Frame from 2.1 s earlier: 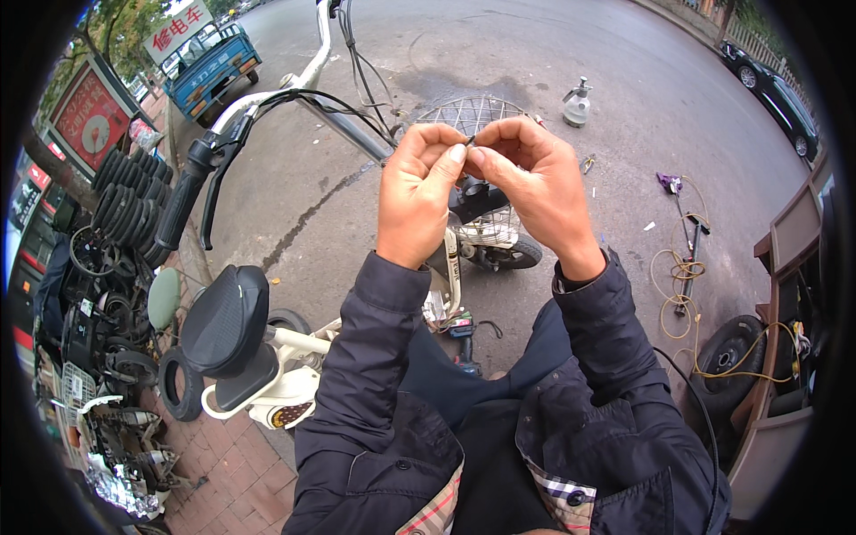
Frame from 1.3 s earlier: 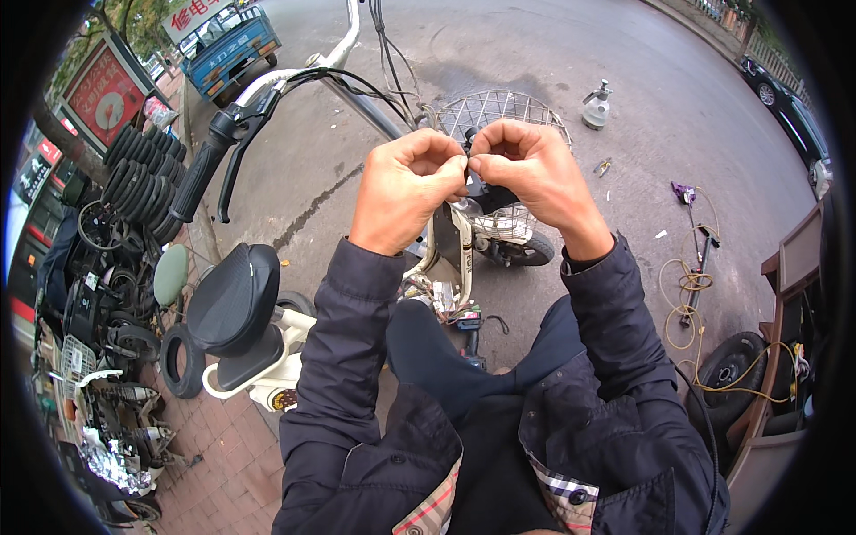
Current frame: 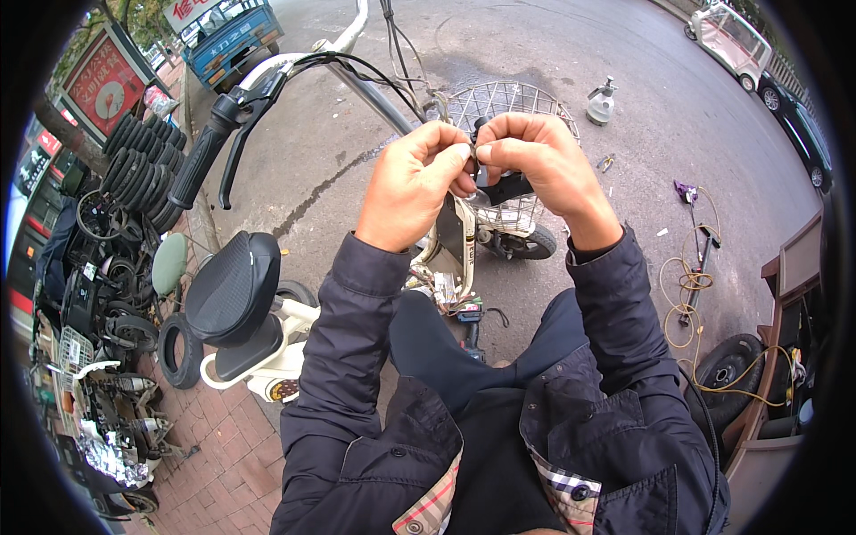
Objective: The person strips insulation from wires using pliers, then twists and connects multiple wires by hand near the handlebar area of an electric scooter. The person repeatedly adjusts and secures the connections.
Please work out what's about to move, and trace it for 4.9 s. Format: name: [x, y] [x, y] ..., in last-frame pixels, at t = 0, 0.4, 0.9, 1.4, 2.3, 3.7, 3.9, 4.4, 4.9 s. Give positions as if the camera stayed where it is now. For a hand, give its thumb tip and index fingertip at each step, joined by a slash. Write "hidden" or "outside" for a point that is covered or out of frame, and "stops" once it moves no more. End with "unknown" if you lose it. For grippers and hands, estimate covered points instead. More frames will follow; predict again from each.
black headlight and horn housing: [504, 186] [505, 186] [507, 184] [510, 181] [508, 142] stops
bundle of thin colored wires: [472, 152] [473, 150] [482, 141] [486, 149] [450, 162] [451, 161] [453, 161] [462, 157] [466, 158]
left hand: [464, 147]/[472, 152] [466, 147]/[474, 152] [483, 167]/[484, 154] [482, 167]/[479, 165] [441, 179]/[448, 177] [448, 178]/[459, 179] [449, 178]/[460, 180] [456, 176]/[465, 178] [463, 185]/[470, 183]
right hand: [488, 149]/[480, 154] [489, 146]/[482, 153] [493, 135]/[488, 135] [496, 129]/[487, 128] [458, 172]/[454, 170] [468, 177]/[460, 172] [470, 175]/[461, 173] [477, 177]/[474, 174] [482, 174]/[477, 178]

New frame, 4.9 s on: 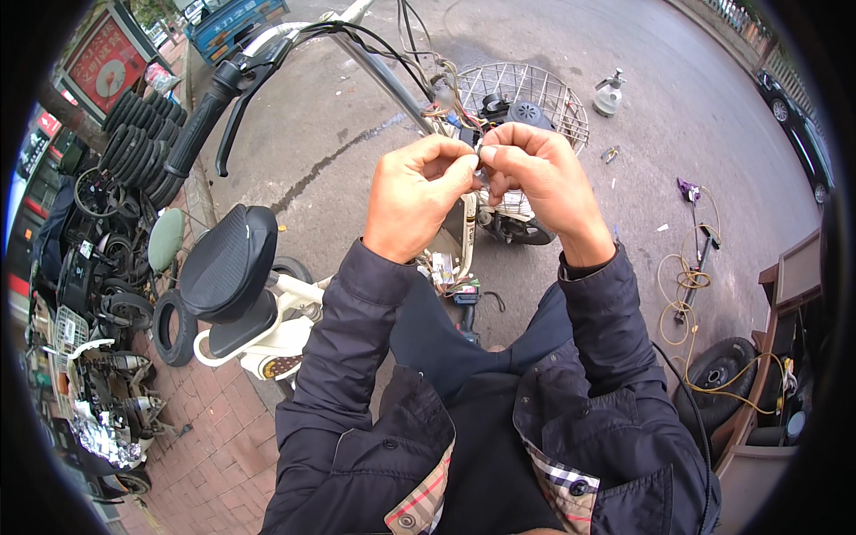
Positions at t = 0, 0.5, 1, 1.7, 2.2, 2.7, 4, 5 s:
black headlight and horn housing: [522, 120] [519, 122] [519, 124] [519, 125] [522, 124] [523, 127] [522, 129] [522, 139]
left hand: [469, 161]/[477, 159] [465, 163]/[470, 161] [462, 162]/[468, 155] [462, 163]/[466, 159] [460, 160]/[466, 157] [466, 158]/[467, 155] [467, 161]/[474, 159] [479, 144]/[493, 137]
right hand: [489, 150]/[483, 154] [486, 149]/[480, 156] [484, 147]/[481, 154] [481, 151]/[476, 156] [481, 154]/[477, 158] [486, 150]/[481, 157] [494, 153]/[486, 159] [537, 212]/[533, 202]

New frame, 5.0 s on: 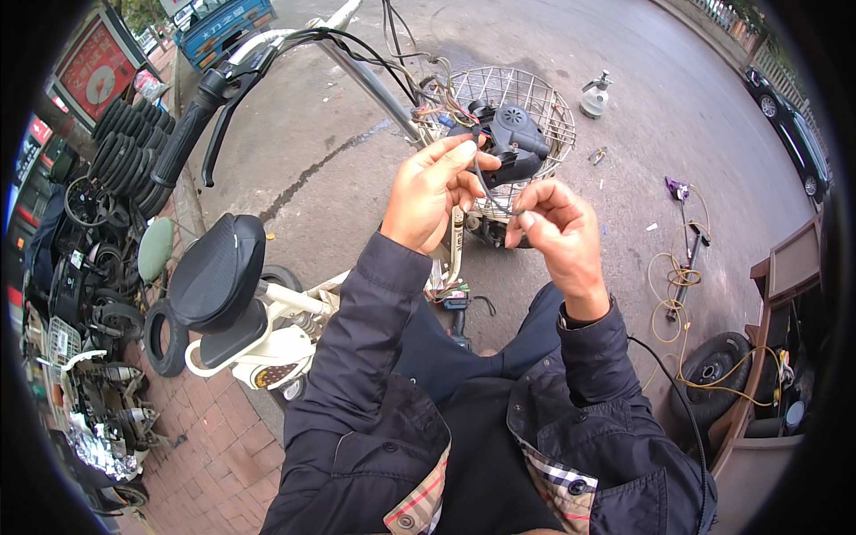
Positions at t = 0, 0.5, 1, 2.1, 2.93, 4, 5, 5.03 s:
black headlight and horn housing: [508, 143] [495, 141] [491, 153] [504, 132] [473, 151] [459, 157] [502, 179] [502, 181]
bundle of thin colored wires: [467, 131] [466, 126] [471, 113] [469, 114] [427, 103] [456, 104] stops
short thin black cable piece: [490, 195] [453, 197] [493, 184] [508, 205] [554, 246] hidden hidden hidden
left hand: [465, 150]/[479, 142] [462, 142]/[475, 132] [464, 144]/[476, 121] [469, 122]/[483, 124] [416, 101]/[437, 107] [404, 185]/[401, 174] [463, 128]/[476, 118] [469, 130]/[483, 121]
right hand: [525, 216]/[521, 206] [472, 160]/[488, 130] [488, 134]/[491, 120] [492, 150]/[498, 155] [563, 216]/[569, 216] [555, 235]/[568, 211] [542, 180]/[551, 148] [534, 183]/[543, 149]

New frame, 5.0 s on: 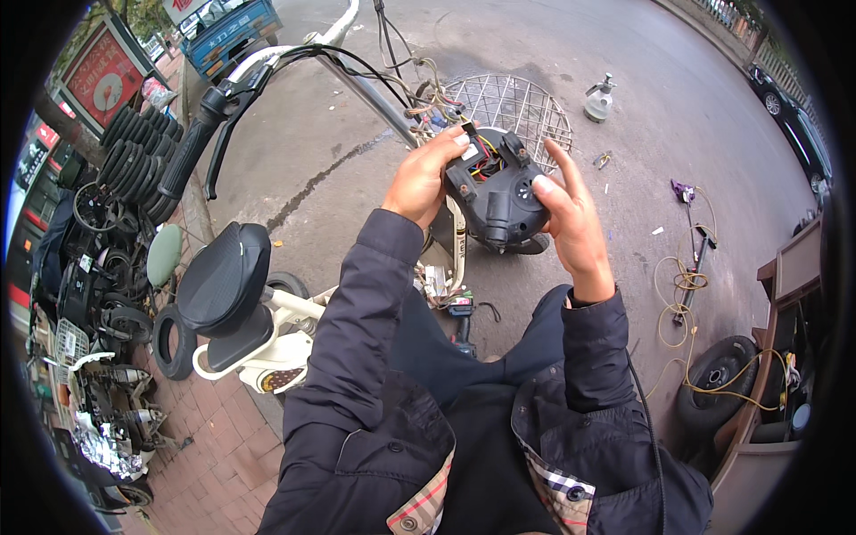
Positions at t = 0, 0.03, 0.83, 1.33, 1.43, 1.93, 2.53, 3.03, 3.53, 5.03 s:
black headlight and horn housing: [498, 187] [498, 189] [441, 256] [442, 253] [440, 253] [443, 254] [443, 245] [433, 223] [438, 227] [427, 222]
bundle of thin colored wires: [451, 114] [451, 114] [424, 193] [428, 197] [426, 197] [446, 197] [447, 200] [447, 193] [449, 188] [436, 118]
left hand: [458, 137]/[472, 127] [464, 139]/[479, 130] [423, 208]/[429, 194] [428, 216]/[426, 206] [431, 220]/[424, 209] [428, 223]/[425, 210] [423, 226]/[424, 210] [388, 290]/[385, 271] [360, 305]/[360, 291] [357, 274]/[362, 269]
right hand: [536, 187]/[547, 154] [528, 190]/[539, 156] [460, 249]/[460, 227] [450, 225]/[455, 197] [438, 213]/[442, 203] [472, 207]/[458, 213] [464, 212]/[453, 213] [456, 211]/[451, 210] [458, 204]/[452, 205] [440, 128]/[437, 105]

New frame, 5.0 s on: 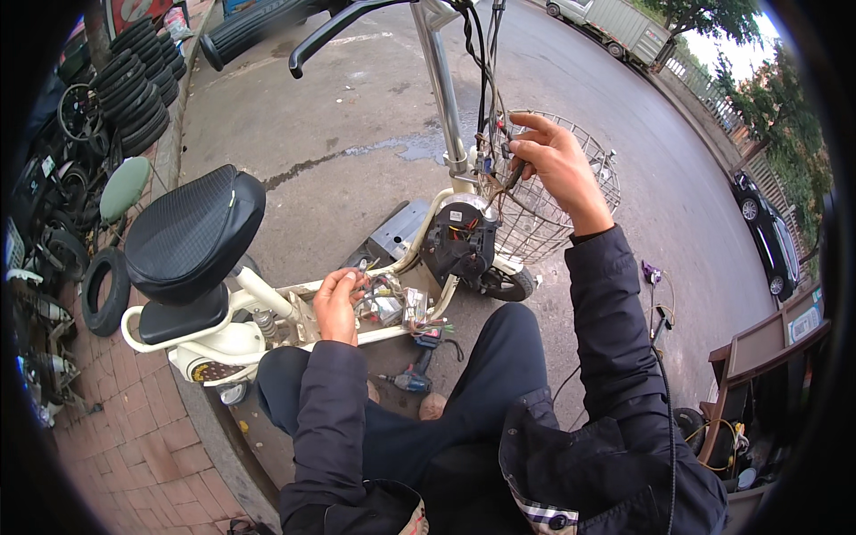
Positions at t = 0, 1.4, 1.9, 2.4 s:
bundle of thin colored wires: [507, 134] [502, 112] [530, 87] [493, 167]
left hand: [349, 274]/[354, 271] [352, 280]/[356, 276] [376, 246]/[383, 249] [424, 231]/[445, 220]
right hand: [516, 144]/[511, 122] [519, 111]/[508, 94] [553, 106]/[534, 93] [573, 161]/[568, 133]

